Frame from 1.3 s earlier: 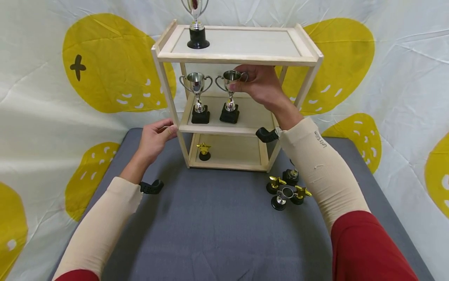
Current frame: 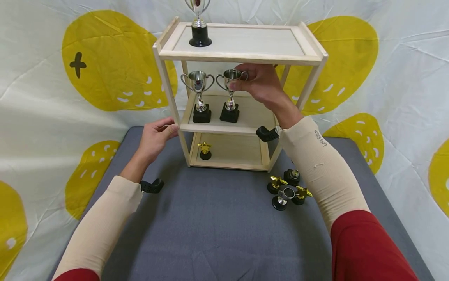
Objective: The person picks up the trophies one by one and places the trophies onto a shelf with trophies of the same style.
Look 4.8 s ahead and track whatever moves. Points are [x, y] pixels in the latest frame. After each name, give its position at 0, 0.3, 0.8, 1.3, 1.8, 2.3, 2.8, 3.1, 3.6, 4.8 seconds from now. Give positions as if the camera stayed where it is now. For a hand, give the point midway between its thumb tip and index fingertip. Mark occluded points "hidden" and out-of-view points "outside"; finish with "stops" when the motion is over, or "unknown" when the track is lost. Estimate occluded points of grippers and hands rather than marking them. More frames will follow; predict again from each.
right hand: [235, 76] [235, 76] [234, 77] [234, 77] [235, 79] [245, 81] [251, 84] [253, 88] [261, 101] [308, 151]

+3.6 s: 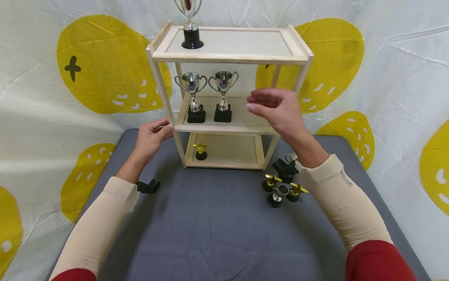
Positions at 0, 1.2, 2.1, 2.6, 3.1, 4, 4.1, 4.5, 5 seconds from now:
right hand: [252, 101] [299, 148] [312, 184] [309, 191] [301, 191] [297, 195] stops

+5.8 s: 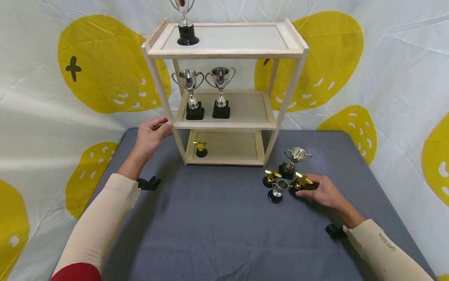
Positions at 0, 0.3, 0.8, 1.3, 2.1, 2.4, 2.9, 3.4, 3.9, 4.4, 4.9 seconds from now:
small gold star trophy: [300, 183] [302, 180] [303, 176] [304, 174] [297, 169] [288, 166] [273, 163] [257, 160] [244, 158] [233, 154] [227, 151]
right hand: [301, 190] [303, 187] [305, 184] [304, 182] [296, 178] [289, 176] [277, 174] [259, 171] [249, 169] [237, 163] [231, 160]

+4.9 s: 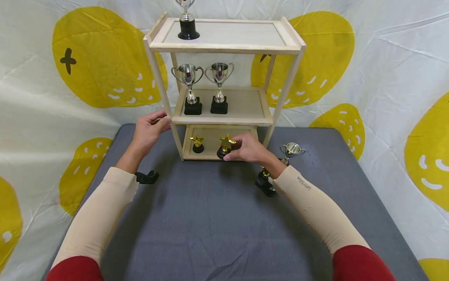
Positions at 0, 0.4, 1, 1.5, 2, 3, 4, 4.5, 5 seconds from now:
small gold star trophy: [225, 146] [223, 147] [220, 144] [218, 143] [217, 142] stops
right hand: [229, 155] [227, 155] [222, 152] stops

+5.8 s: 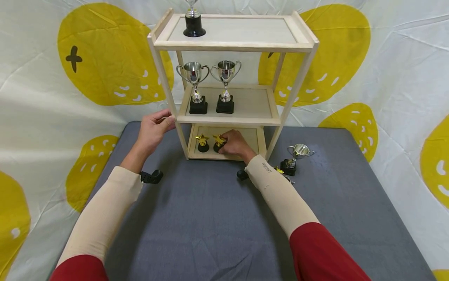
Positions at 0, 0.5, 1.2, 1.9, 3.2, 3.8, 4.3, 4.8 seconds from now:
right hand: [224, 149] [224, 149] [226, 141] [229, 135] [262, 152] [287, 170] [290, 183] [287, 184]

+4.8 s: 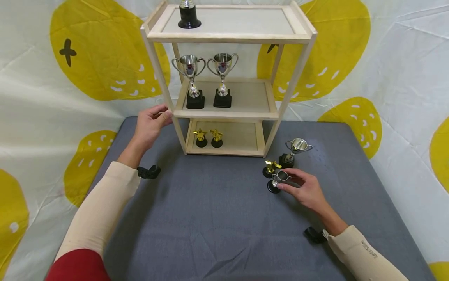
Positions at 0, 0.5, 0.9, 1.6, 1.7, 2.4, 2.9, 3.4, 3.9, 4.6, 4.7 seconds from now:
small silver cup trophy with round black base: [277, 182] [277, 182] [276, 182] [276, 183] [276, 182] [273, 183] [271, 182] [271, 177] [271, 173] [266, 168] [266, 168]
right hand: [285, 180] [284, 179] [284, 179] [284, 181] [283, 180] [281, 179] [279, 179] [279, 175] [279, 170] [274, 165] [274, 165]

